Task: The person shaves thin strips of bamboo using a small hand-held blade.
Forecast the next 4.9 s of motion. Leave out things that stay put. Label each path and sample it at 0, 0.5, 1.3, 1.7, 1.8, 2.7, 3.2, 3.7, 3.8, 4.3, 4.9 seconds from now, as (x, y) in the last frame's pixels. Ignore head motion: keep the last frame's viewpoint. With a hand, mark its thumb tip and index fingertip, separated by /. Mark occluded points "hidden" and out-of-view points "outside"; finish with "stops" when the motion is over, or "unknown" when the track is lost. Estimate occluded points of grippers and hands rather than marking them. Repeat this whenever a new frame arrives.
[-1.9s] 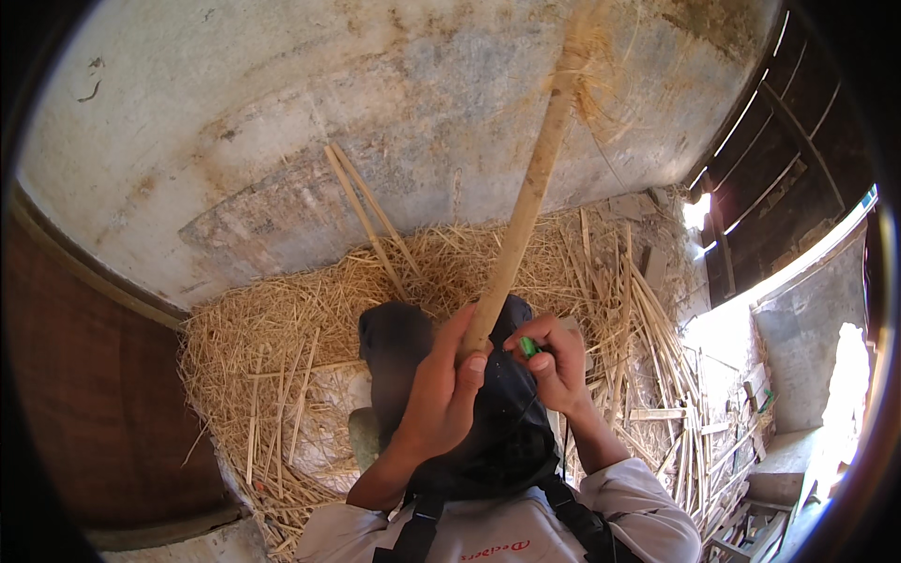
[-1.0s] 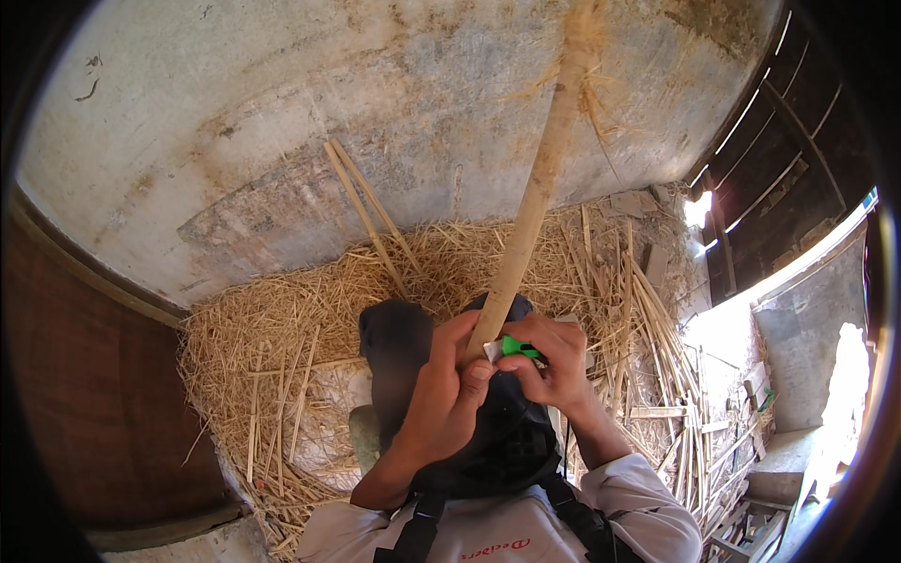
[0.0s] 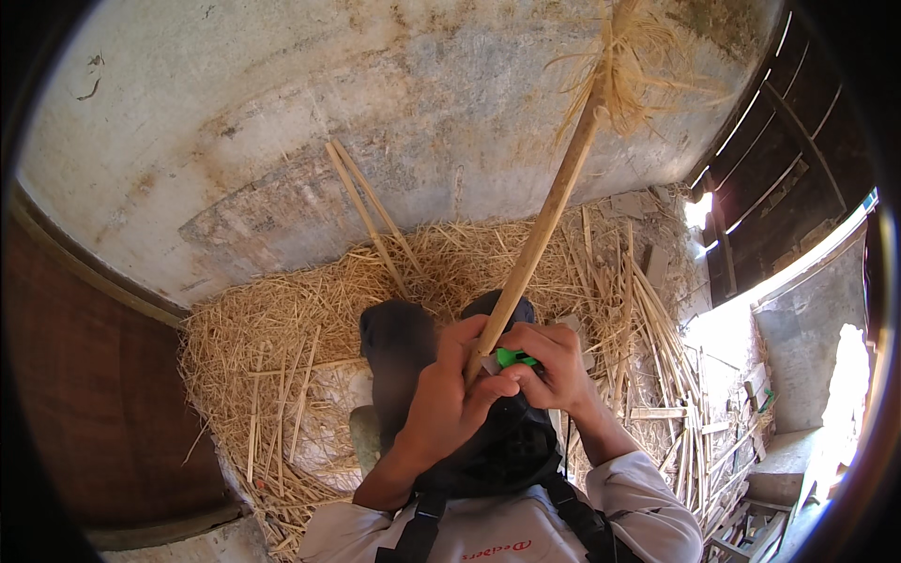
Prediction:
bamboo strip with frayed shavings: (560, 190) (535, 181) (528, 190) (459, 175) (422, 200) (487, 326) (486, 328) stops
green utility knife: (511, 359) (507, 353) (546, 326) (540, 296) (551, 297) (528, 344) (520, 345) stops
left hand: (521, 383)/(478, 318) (510, 368)/(486, 321) (503, 363)/(495, 313) (503, 366)/(494, 330) (488, 369)/(484, 345) (468, 344)/(473, 339) (475, 352)/(476, 347) (475, 356)/(471, 358) (473, 356)/(470, 358) (472, 356)/(468, 355) (479, 358)/(470, 353)
right hand: (492, 373)/(500, 351) (491, 360)/(503, 337) (522, 344)/(513, 309) (506, 311)/(507, 269) (522, 311)/(517, 269) (508, 359)/(514, 329) (499, 362)/(502, 326) (498, 352)/(500, 313) (496, 353)/(498, 313) (494, 365)/(494, 323) (495, 363)/(499, 320)

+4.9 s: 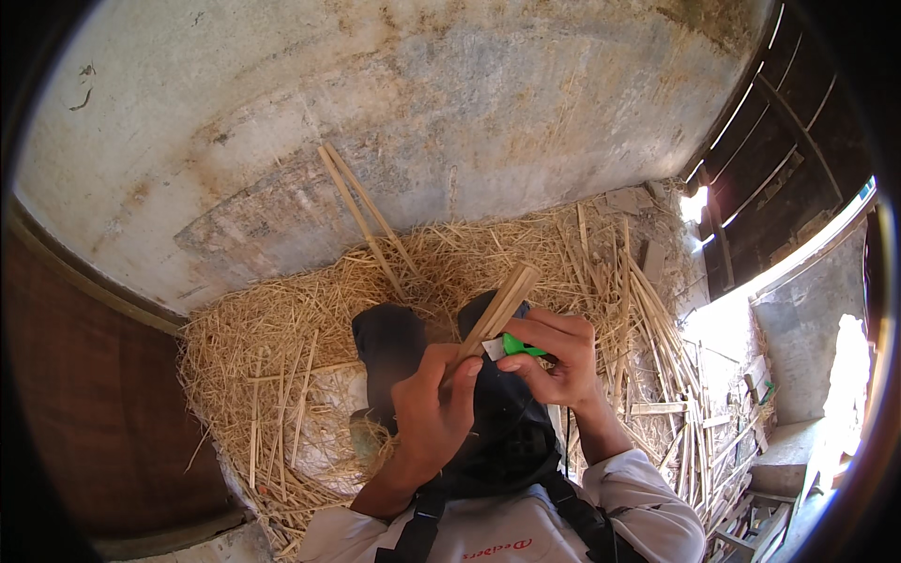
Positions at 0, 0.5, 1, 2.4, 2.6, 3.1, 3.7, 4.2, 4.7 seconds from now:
green utility knife: (515, 346) (506, 343) (510, 344) (511, 347) (509, 354) (516, 350) (515, 342) (541, 329) (551, 322)
left hand: (477, 360)/(467, 355) (466, 355)/(463, 354) (467, 359)/(474, 377) (472, 355)/(482, 381) (473, 354)/(476, 368) (470, 356)/(465, 366) (484, 354)/(477, 362) (473, 338)/(480, 385) (479, 336)/(484, 386)
right hand: (493, 365)/(495, 321) (486, 356)/(490, 312) (494, 366)/(483, 325) (518, 363)/(477, 326) (495, 368)/(481, 325) (497, 363)/(493, 324) (492, 346)/(507, 308) (541, 333)/(510, 317) (495, 335)/(510, 330)

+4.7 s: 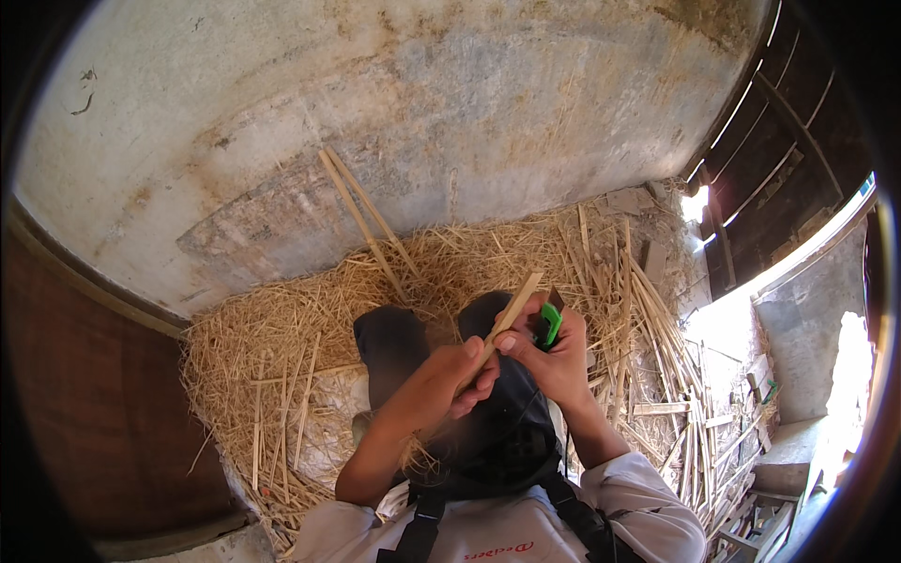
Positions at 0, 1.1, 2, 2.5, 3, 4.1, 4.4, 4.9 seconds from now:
bamboo strip with frayed shavings: (487, 350) (469, 331) (478, 350) (491, 350) (493, 356) (485, 350) (482, 342) (484, 336)
green utility knife: (549, 322) (548, 319) (512, 358) (523, 357) (518, 364) (516, 364) (516, 355) (513, 348)
left hand: (478, 337)/(484, 386) (479, 341)/(473, 352) (497, 353)/(471, 359) (515, 359)/(482, 357) (509, 363)/(475, 366) (513, 377)/(475, 350) (508, 366)/(475, 351) (495, 353)/(473, 355)
right hand: (494, 336)/(508, 331) (545, 320)/(527, 317) (503, 364)/(498, 347) (513, 364)/(497, 346) (508, 372)/(498, 364) (501, 376)/(503, 345) (501, 370)/(503, 334) (500, 357)/(506, 322)

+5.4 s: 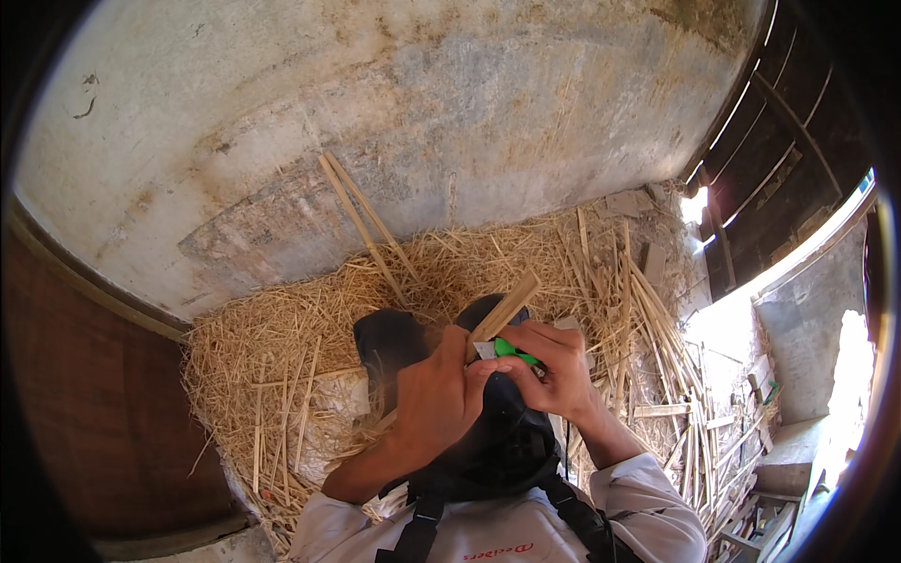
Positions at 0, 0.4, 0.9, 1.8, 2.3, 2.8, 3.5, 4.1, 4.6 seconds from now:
left hand: (497, 358)/(467, 353) (482, 349)/(466, 356) (480, 346)/(482, 346) (484, 357)/(468, 345) (497, 359)/(462, 355) (497, 361)/(469, 357) (493, 349)/(462, 354) (504, 366)/(463, 353) (515, 376)/(468, 358)
right hand: (493, 364)/(492, 332) (489, 358)/(495, 324) (508, 347)/(489, 327) (495, 355)/(500, 346) (496, 358)/(498, 351) (504, 359)/(496, 356) (495, 349)/(509, 354) (508, 356)/(494, 345) (495, 372)/(492, 340)

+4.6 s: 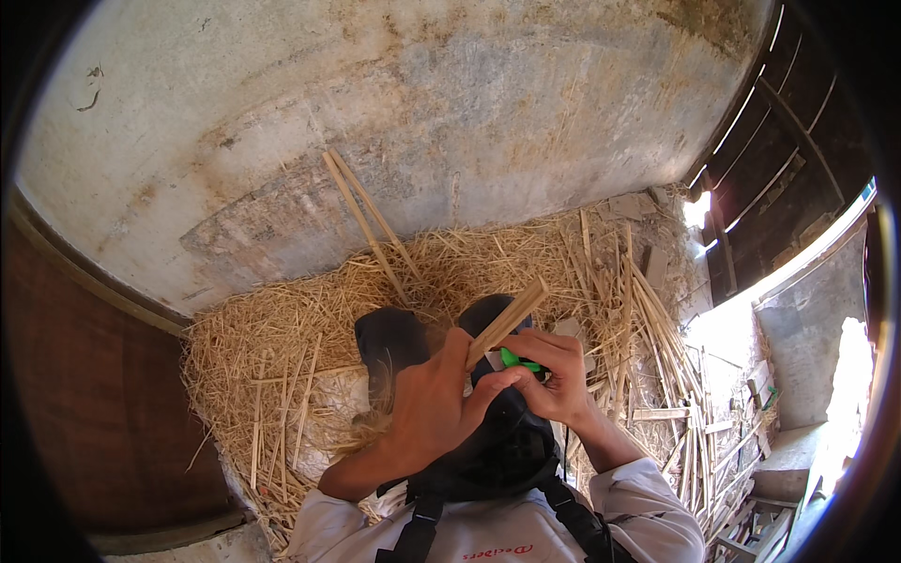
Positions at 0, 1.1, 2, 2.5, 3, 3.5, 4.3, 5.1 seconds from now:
bamboo strip with frayed shavings: (479, 346) (475, 343) (488, 331) (481, 340) (481, 353) (481, 352) (482, 345) (440, 313)
green utility knife: (514, 360) (510, 354) (512, 350) (506, 346) (517, 361) (510, 359) (529, 348) (508, 258)
left hand: (517, 377)/(470, 358) (498, 365)/(469, 360) (502, 365)/(471, 358) (509, 365)/(477, 356) (498, 369)/(469, 368) (505, 371)/(465, 364) (496, 363)/(469, 359) (465, 316)/(440, 326)
right hand: (497, 373)/(495, 340) (493, 366)/(492, 326) (502, 361)/(501, 324) (496, 356)/(487, 325) (516, 365)/(507, 360) (501, 363)/(511, 358) (547, 336)/(504, 356) (468, 271)/(463, 265)

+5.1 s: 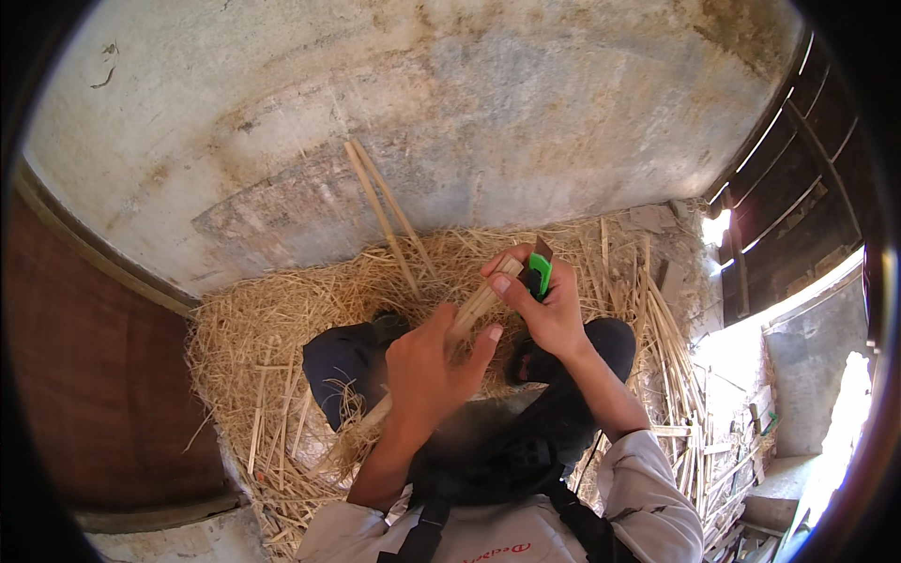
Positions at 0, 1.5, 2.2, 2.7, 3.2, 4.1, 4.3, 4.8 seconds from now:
green utility knife: (538, 272) (501, 325) (492, 318) (498, 325) (493, 324) (495, 329) stops
left hand: (487, 326)/(460, 335) (473, 341)/(460, 304) (461, 336)/(454, 305) (465, 341)/(449, 299) (472, 338)/(452, 302) (474, 337)/(459, 307) (476, 342)/(463, 308) (483, 341)/(468, 306)
right hand: (495, 281)/(490, 274) (485, 344)/(485, 311) (478, 328)/(475, 304) (493, 331)/(488, 320) (484, 329)/(485, 319) (485, 329)/(466, 323) (490, 335)/(475, 315) (488, 337)/(472, 309)

